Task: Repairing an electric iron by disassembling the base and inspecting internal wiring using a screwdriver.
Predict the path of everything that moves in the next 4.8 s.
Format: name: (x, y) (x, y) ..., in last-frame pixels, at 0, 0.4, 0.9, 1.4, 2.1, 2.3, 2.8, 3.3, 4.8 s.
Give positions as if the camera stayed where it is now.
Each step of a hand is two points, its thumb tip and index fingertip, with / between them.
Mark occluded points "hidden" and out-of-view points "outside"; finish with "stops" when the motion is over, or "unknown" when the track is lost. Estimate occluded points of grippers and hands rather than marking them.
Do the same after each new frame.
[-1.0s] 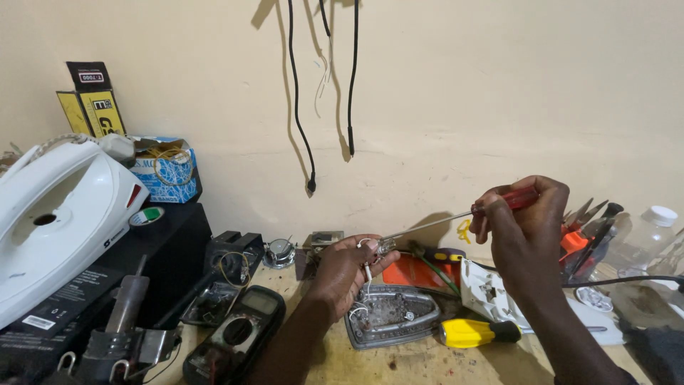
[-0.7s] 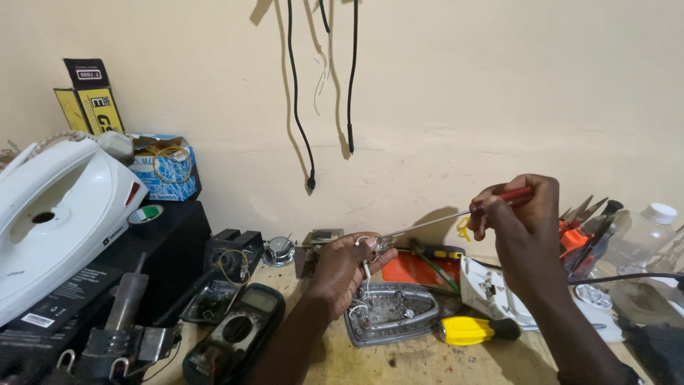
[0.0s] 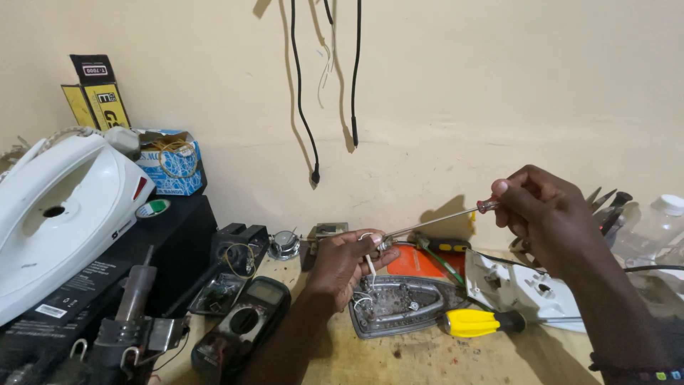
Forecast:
long red-handled screwdriver: (470, 211) (471, 207) (463, 213) (462, 219) (445, 257) (446, 257) (445, 257) (443, 264) (446, 275)
small metal thermostat with white wires: (378, 245) (380, 247) (380, 251) (371, 250) (365, 255) stops
left hand: (381, 240)/(382, 237) (382, 242)/(384, 239) (380, 244)/(384, 246) (369, 243)/(374, 241) (365, 250)/(373, 251) (365, 250)/(373, 250) (365, 254)/(375, 248) (367, 258)/(375, 253) (350, 254)/(371, 254)
right hand: (495, 184)/(495, 202) (500, 186)/(504, 175) (525, 155)/(519, 195) (483, 182)/(474, 225) (454, 263)/(441, 265) (454, 264)/(440, 263) (458, 259)/(443, 253) (452, 269)/(447, 281) (455, 282)/(445, 291)

